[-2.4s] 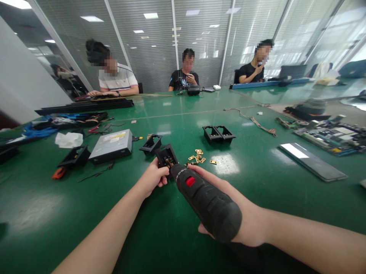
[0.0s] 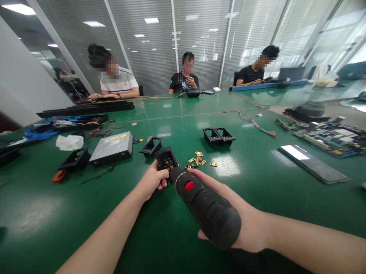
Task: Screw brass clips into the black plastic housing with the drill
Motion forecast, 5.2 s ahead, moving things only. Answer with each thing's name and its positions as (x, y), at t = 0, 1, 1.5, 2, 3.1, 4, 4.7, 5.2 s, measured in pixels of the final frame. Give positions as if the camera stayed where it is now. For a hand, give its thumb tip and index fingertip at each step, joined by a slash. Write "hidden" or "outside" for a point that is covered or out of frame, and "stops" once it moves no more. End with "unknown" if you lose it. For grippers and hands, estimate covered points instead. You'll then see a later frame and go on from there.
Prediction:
right hand: (205, 242)/(190, 169) (203, 241)/(189, 169) (204, 246)/(189, 168) (206, 250)/(190, 167) (207, 251)/(190, 165) (206, 249)/(191, 168) (206, 246)/(192, 168) (206, 245)/(191, 169)

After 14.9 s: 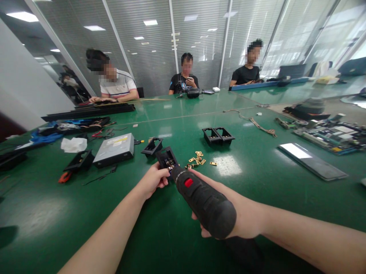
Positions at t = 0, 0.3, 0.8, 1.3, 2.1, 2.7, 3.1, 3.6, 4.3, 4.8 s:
black cordless drill with red switch: (202, 202) (203, 202) (203, 202) (207, 196) (207, 188) (201, 189) (200, 190) (200, 192) (202, 215) (203, 225)
black plastic housing with brass clips: (167, 161) (167, 161) (167, 161) (167, 160) (166, 160) (165, 159) (166, 161) (166, 163) (164, 169) (169, 167)
left hand: (172, 174)/(172, 168) (172, 174)/(171, 168) (172, 174)/(171, 168) (171, 174)/(171, 168) (170, 173)/(170, 168) (171, 170)/(169, 167) (154, 152)/(162, 156) (161, 149)/(167, 152) (160, 158)/(168, 157) (169, 156)/(176, 155)
right hand: (205, 260)/(188, 169) (206, 246)/(188, 169) (207, 244)/(184, 188) (217, 257)/(195, 210) (210, 233)/(194, 206) (207, 228)/(197, 207) (205, 231)/(199, 211) (207, 234)/(200, 217) outside/(200, 231) outside/(199, 239)

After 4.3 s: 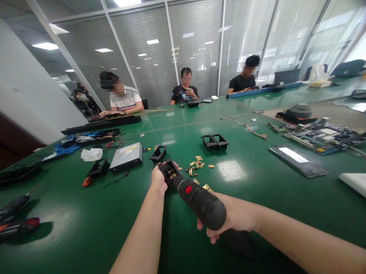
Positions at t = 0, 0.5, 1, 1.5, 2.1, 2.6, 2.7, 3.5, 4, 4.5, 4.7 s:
left hand: (165, 163)/(172, 162) (173, 161)/(178, 159) (172, 161)/(176, 160) (171, 161)/(175, 159) stops
right hand: (208, 244)/(198, 216) (213, 260)/(197, 221) (213, 245)/(205, 220) (210, 251)/(202, 219) (207, 246)/(206, 222) (212, 248)/(205, 224) (212, 248)/(207, 226) (214, 247)/(209, 224) (214, 246)/(207, 222) stops

